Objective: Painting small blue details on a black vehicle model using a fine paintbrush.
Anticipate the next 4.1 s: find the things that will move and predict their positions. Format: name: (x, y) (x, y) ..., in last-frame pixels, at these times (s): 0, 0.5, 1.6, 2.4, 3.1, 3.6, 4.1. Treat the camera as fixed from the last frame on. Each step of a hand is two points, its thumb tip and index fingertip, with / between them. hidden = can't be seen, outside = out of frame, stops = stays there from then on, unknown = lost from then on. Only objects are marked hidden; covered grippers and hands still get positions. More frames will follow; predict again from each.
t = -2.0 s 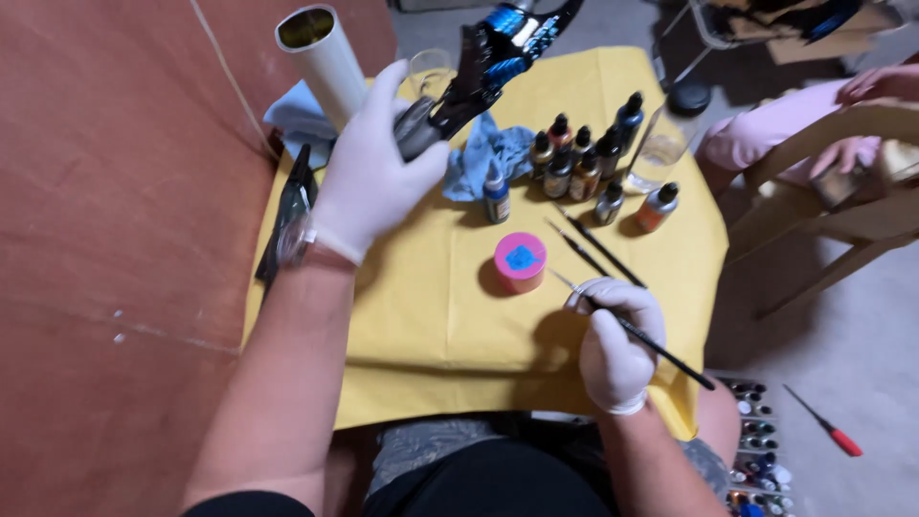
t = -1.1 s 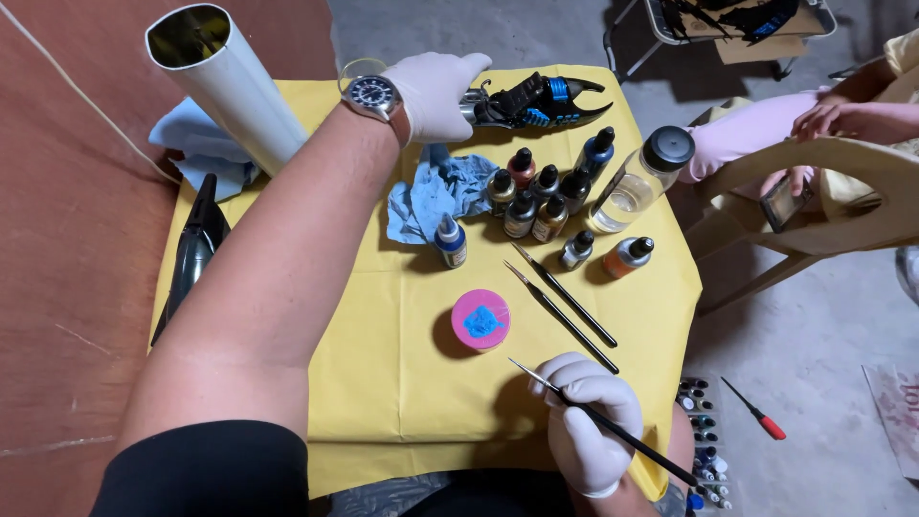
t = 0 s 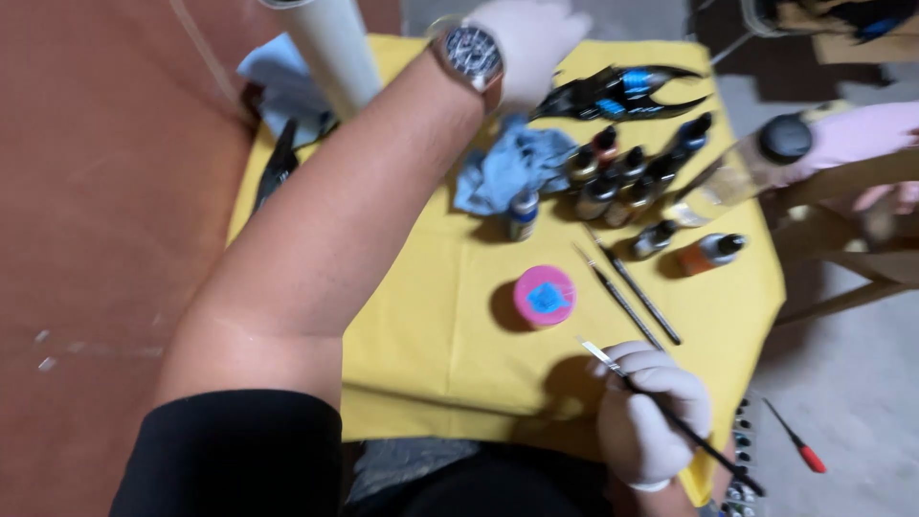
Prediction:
black vehicle model body with tinted canopy: (279, 169) (279, 169) (279, 260) (291, 257) (286, 267) (322, 236) (344, 232)
long black fine paintbrush: (672, 418) (668, 396) (660, 405) (670, 367) (653, 354) (643, 353) (651, 357)
right hand: (629, 397)/(635, 384) (645, 393)/(652, 371) (619, 382)/(634, 370) (612, 328)/(616, 321) (593, 314)/(598, 309) (585, 313)/(593, 310) (590, 319)/(595, 319)

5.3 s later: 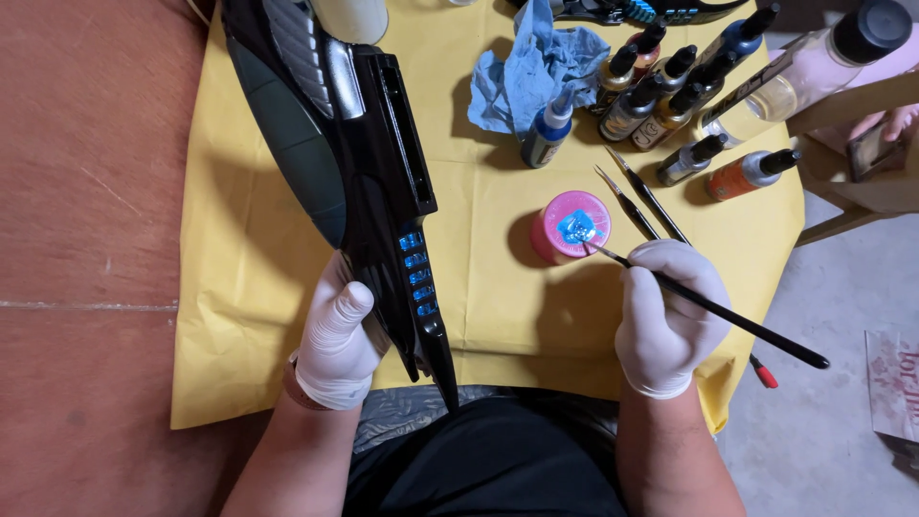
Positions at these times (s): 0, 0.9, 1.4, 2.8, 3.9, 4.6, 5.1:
black vehicle model body with tinted canopy: (347, 169) (323, 175) (306, 187) (360, 219) (364, 292) (365, 279) (377, 281)
long black fine paintbrush: (707, 303) (690, 293) (693, 298) (705, 310) (647, 422) (641, 431) (633, 422)
left hand: (367, 283)/(383, 235) (331, 284)/(378, 252) (328, 297)/(371, 255) (380, 332)/(391, 261) (442, 380)/(424, 309) (454, 371)/(426, 304) (459, 369)/(438, 305)
right hand: (634, 262)/(642, 268) (654, 274)/(663, 266) (660, 285)/(679, 272) (666, 301)/(684, 288) (566, 403)/(572, 396) (547, 370)/(552, 372) (539, 360)/(543, 365)

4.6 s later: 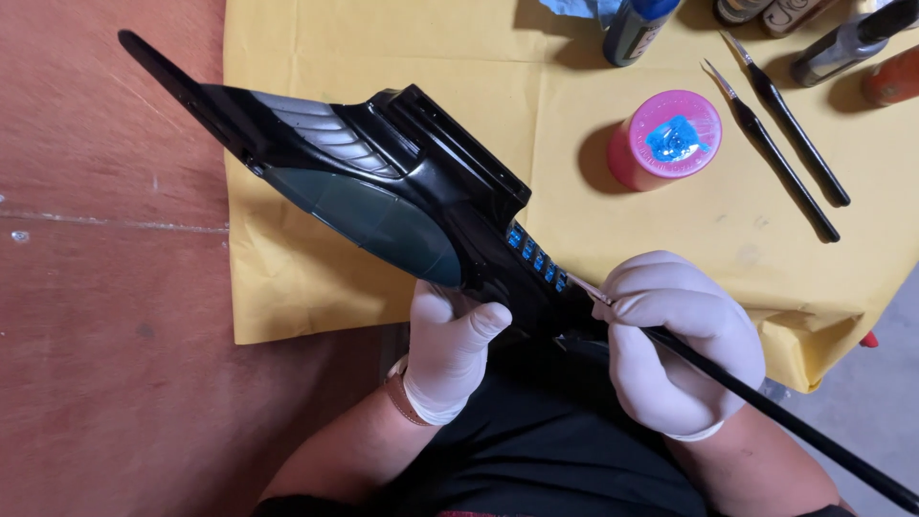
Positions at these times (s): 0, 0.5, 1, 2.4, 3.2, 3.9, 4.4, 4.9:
black vehicle model body with tinted canopy: (409, 201) (423, 204) stops
long black fine paintbrush: (744, 391) (732, 380) (725, 376) (723, 378) (724, 378) (725, 378) (732, 377) (716, 373)
right hand: (621, 311)/(629, 314) (611, 300)/(617, 305) (606, 300)/(610, 304) (604, 300)/(611, 306) (606, 302)/(612, 307) (606, 303)/(612, 308) (615, 311)/(625, 310) (610, 307)/(615, 299)

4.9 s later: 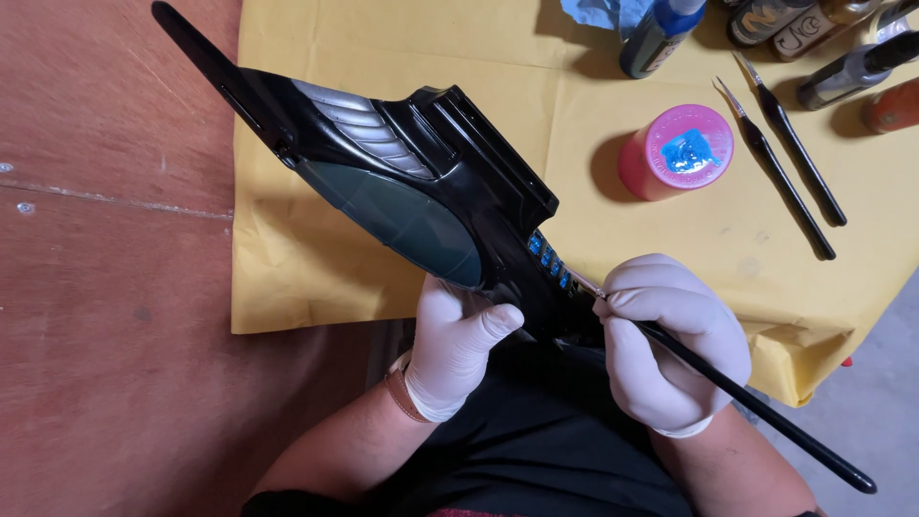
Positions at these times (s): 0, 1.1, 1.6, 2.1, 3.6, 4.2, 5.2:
black vehicle model body with tinted canopy: (437, 203) (437, 203) (437, 203) (440, 203) (496, 133) (505, 145) (510, 151)
long black fine paintbrush: (719, 381) (717, 377) (716, 376) (736, 365) (723, 296) (691, 303) (682, 314)
left hand: (522, 308)/(495, 235) (522, 307)/(497, 237) (522, 308)/(500, 240) (521, 308)/(502, 242) (454, 233)/(468, 185) (459, 244)/(464, 200) (457, 248)/(466, 200)
right hand: (617, 312)/(623, 304) (611, 310)/(615, 302) (609, 307)/(614, 302) (645, 317)/(653, 308) (647, 286)/(662, 269) (607, 278)/(614, 277) (598, 274)/(599, 282)

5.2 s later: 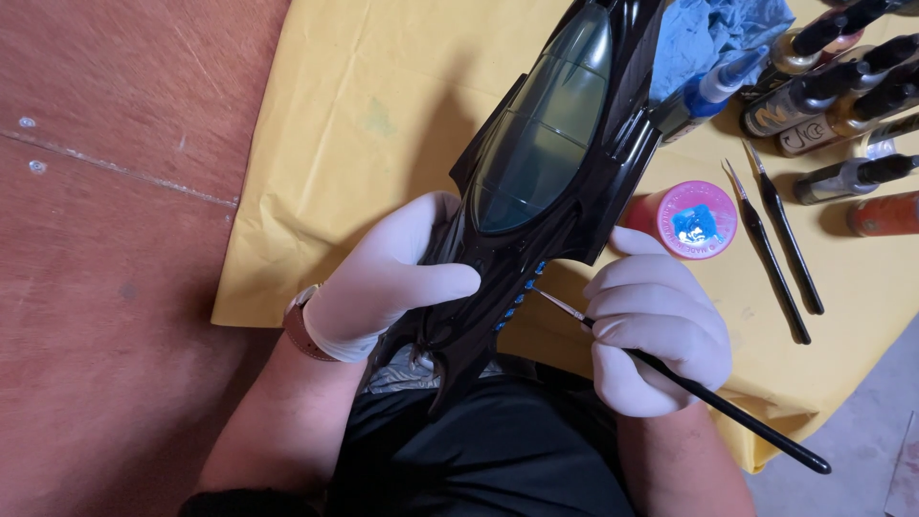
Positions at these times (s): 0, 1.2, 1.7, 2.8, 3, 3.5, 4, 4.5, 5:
left hand: (468, 278)/(482, 231) (469, 279)/(483, 232) (468, 278)/(485, 229) (474, 273)/(494, 226) (476, 272)/(496, 225) (480, 271)/(502, 222) stops
right hand: (605, 328)/(605, 335) (602, 325)/(606, 332) (604, 326)/(604, 332) (621, 331)/(628, 332) (619, 324)/(624, 326) (611, 316)/(612, 322) stops

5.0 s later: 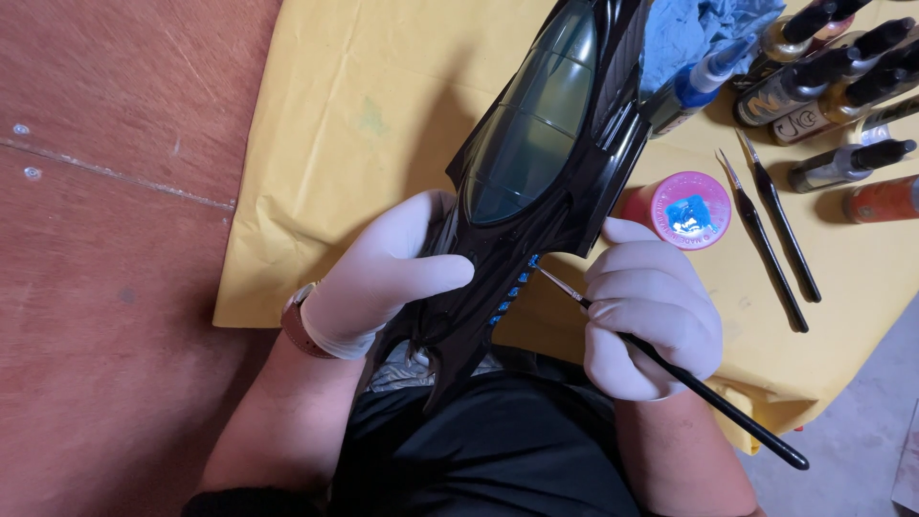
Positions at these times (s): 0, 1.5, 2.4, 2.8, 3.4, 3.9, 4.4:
black vehicle model body with tinted canopy: (526, 187) (495, 157) (509, 154) (515, 153) (527, 161) stops
long black fine paintbrush: (672, 368) hidden (814, 342) (830, 358) (692, 365) (692, 381) (684, 379)
left hand: (472, 267)/(494, 213) (445, 250)/(474, 181) (459, 255)/(476, 185) (460, 238)/(481, 210) (471, 244)/(495, 209) (482, 250)/(517, 206) (478, 241)/(505, 217)
right hand: (599, 308)/(599, 316) (620, 434)/(625, 408) (731, 266)/(747, 278) (753, 297)/(767, 295) (618, 342)/(634, 333) (609, 344)/(617, 346) (602, 344)/(609, 344)

